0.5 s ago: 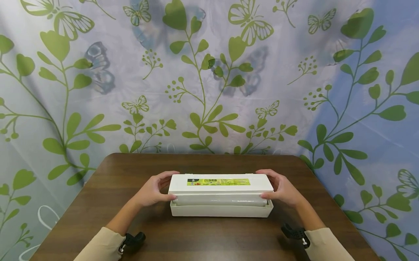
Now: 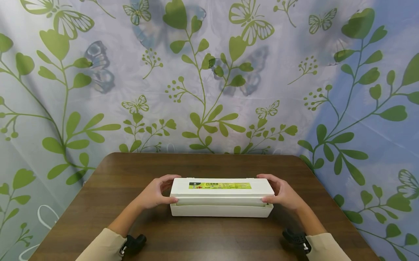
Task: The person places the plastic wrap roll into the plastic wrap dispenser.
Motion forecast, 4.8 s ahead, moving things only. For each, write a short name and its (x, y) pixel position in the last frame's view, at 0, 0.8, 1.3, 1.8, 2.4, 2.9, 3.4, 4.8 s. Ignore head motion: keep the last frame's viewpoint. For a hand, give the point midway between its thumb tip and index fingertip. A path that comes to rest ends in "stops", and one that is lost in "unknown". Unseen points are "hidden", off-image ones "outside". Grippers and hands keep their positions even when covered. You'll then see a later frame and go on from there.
white dispenser lid with green label: (222, 188) (222, 191) (222, 191) (222, 192) (222, 193) (223, 194) (224, 196) (217, 186)
left hand: (182, 190) (182, 192) (181, 192) (181, 193) (182, 194) (182, 195) (183, 199) (178, 187)
right hand: (263, 188) (263, 192) (263, 193) (263, 194) (264, 194) (264, 195) (268, 199) (259, 192)

